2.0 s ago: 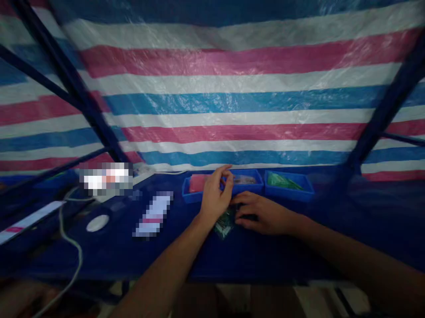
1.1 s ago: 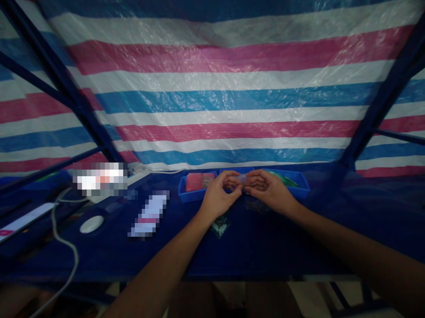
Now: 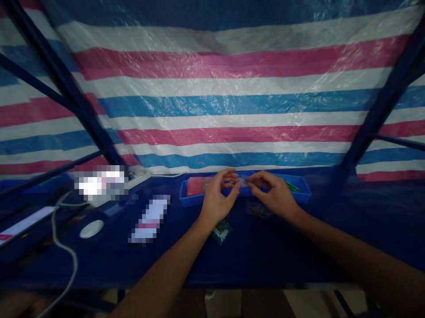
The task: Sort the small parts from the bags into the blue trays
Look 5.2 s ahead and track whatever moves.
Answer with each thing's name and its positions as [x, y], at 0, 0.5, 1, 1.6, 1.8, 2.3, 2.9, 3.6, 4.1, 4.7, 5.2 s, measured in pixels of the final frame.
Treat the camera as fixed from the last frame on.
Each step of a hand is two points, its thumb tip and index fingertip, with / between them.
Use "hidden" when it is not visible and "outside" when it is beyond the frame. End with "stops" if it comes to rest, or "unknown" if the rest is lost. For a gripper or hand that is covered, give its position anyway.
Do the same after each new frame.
small green bag: [222, 231] [222, 231] [231, 220] [245, 186] [247, 187] [249, 186] [248, 181] [245, 181] [273, 180] hidden hidden
small clear bag: hidden hidden hidden hidden hidden hidden [256, 210] [256, 210] [256, 210] [252, 201] [250, 193]
left hand: [240, 184]/[236, 171] [227, 177]/[228, 168] [232, 181]/[235, 175] [247, 192]/[244, 185] [248, 191]/[246, 186] [246, 192]/[249, 186] [223, 173]/[222, 164] [232, 178]/[234, 172] [232, 178]/[234, 173] [235, 182]/[238, 178] [250, 197]/[250, 182]
right hand: [250, 185]/[249, 182] [241, 215]/[232, 208] [240, 231]/[229, 229] [246, 191]/[245, 181] [248, 189]/[248, 183] [254, 179]/[251, 182] [250, 188]/[248, 181] [246, 188]/[244, 184] [270, 175]/[279, 186] [249, 214]/[246, 215] [252, 189]/[250, 186]

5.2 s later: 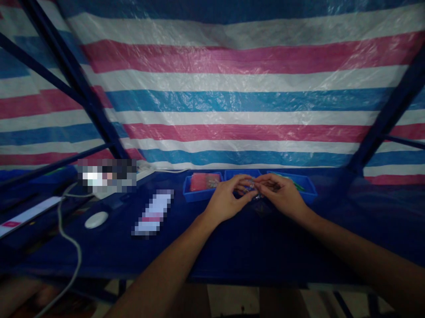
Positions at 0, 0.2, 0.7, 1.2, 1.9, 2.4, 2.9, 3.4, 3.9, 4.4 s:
small clear bag: [254, 189] [250, 183] [249, 184] [249, 182] [247, 179] [245, 178] hidden hidden hidden hidden
small green bag: [229, 211] [229, 211] [229, 211] [229, 211] [229, 211] [229, 211] [227, 212] [250, 182] [249, 183] [258, 179]
left hand: [255, 193]/[255, 178] [250, 189]/[249, 175] [251, 190]/[248, 178] [252, 190]/[250, 175] [235, 172]/[235, 167] [235, 173]/[237, 167] [232, 170]/[236, 166] [252, 189]/[248, 176] [251, 187]/[246, 178] [256, 195]/[259, 181]
right hand: [257, 185]/[255, 182] [254, 185]/[254, 181] [253, 190]/[253, 182] [254, 192]/[252, 183] [256, 191]/[251, 182] [252, 195]/[246, 182] [233, 227]/[222, 218] [255, 183]/[257, 177] [253, 188]/[254, 178] [260, 178]/[262, 172]

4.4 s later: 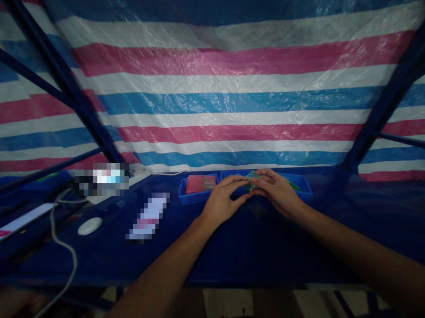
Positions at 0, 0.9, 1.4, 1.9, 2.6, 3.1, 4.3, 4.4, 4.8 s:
small green bag: [252, 181] [282, 159] [274, 180] hidden hidden hidden hidden hidden hidden
small green bag: [225, 215] [225, 215] [225, 215] [225, 215] [238, 211] [244, 191] stops
left hand: [251, 197]/[254, 182] [234, 178]/[232, 170] [232, 177]/[231, 170] [230, 176]/[232, 171] [238, 181]/[241, 177] [245, 187]/[243, 179] [251, 195]/[246, 183] [252, 197]/[247, 183] [248, 197]/[245, 182]
right hand: [254, 179]/[256, 173] [278, 161]/[278, 156] [272, 176]/[282, 183] [251, 204]/[246, 199] [244, 213]/[237, 212] [247, 191]/[246, 185] [249, 197]/[248, 187] stops

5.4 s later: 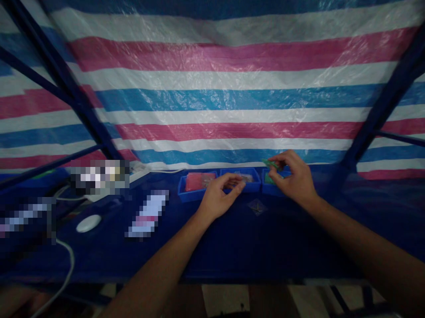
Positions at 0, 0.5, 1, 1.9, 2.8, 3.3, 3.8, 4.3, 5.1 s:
blue plastic tray: [277, 187] [277, 187] [277, 187] [277, 187] [277, 186] [300, 198] [239, 194] [222, 209] [294, 158]
bunch of green bags: [272, 178] [272, 178] [272, 178] [272, 178] [270, 179] [299, 192] [227, 207] [214, 220] [229, 208]
small green bag: [272, 164] [276, 178] hidden hidden hidden hidden hidden hidden hidden
small clear bag: [257, 207] [253, 208] [247, 192] [246, 184] [242, 177] hidden hidden hidden hidden
left hand: [246, 186]/[245, 180] [252, 211]/[259, 209] [245, 187]/[246, 182] [248, 196]/[247, 180] [231, 176]/[233, 169] [239, 192]/[250, 183] [226, 208]/[234, 193] [211, 221]/[213, 204] [196, 203]/[201, 189]
right hand: [273, 168]/[269, 163] [275, 174]/[285, 179] [249, 198]/[245, 180] [247, 194]/[246, 184] [255, 180]/[253, 172] [313, 208]/[297, 172] [229, 199]/[218, 162] [193, 209]/[178, 177] [303, 143]/[304, 140]

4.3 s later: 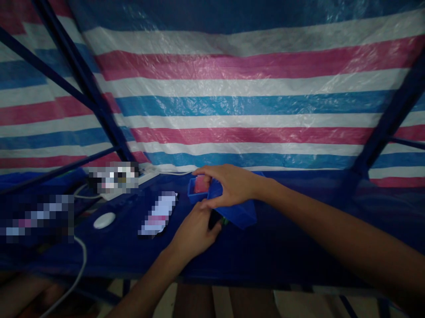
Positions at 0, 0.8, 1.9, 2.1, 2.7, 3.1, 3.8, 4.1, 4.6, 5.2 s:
blue plastic tray: [236, 208] [304, 161] [285, 174] [286, 180] [295, 179] stops
blue plastic tray: [252, 178] [252, 178] [251, 183] [250, 183] [254, 170] [280, 176] [272, 191] [271, 193] [303, 175] [266, 168]
bunch of green bags: [224, 221] [237, 207] stops
bunch of clear bags: [251, 180] [251, 180] [249, 180] [248, 181] [253, 167] [278, 173] [253, 193] [266, 217] [273, 213] [272, 215]
left hand: [221, 222]/[222, 205] [208, 203]/[212, 190] [247, 192]/[242, 169] [246, 192]/[240, 171] [253, 180]/[246, 159] [270, 193]/[264, 164] [264, 207]/[266, 190] [269, 213]/[279, 206] [273, 218]/[286, 214] [255, 183]/[257, 172]
right hand: [205, 208]/[191, 178] [313, 147]/[313, 144] [277, 180]/[274, 175] [279, 180]/[285, 190] [276, 177]/[276, 157] [289, 169]/[290, 146] [268, 194]/[267, 159] [263, 195]/[263, 160] [306, 155]/[302, 137] [279, 165]/[284, 147]

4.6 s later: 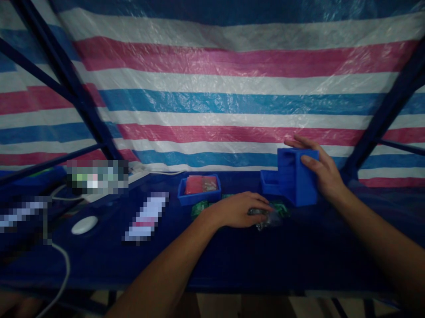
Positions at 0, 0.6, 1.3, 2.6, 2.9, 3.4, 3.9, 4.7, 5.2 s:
blue plastic tray: [297, 177] [262, 169] [244, 181] [246, 184] stops
stack of red bags: [201, 185] [201, 185] [201, 185] [208, 181] [208, 179] [225, 162] [261, 185] [312, 211] [303, 226]
left hand: [267, 221]/[280, 216] [249, 184]/[252, 173] [230, 189]/[240, 185] [215, 187]/[200, 160] [213, 185]/[208, 165] [231, 160]/[220, 145] [266, 191]/[266, 167] [253, 181]/[253, 170] [246, 179]/[246, 174]
right hand: [301, 156]/[298, 138] [274, 166]/[279, 148] [267, 184]/[264, 172] [260, 191]/[255, 183] [260, 191]/[255, 184] [258, 187]/[257, 172] [261, 180]/[255, 173] [319, 209]/[315, 196] [314, 219]/[320, 196]

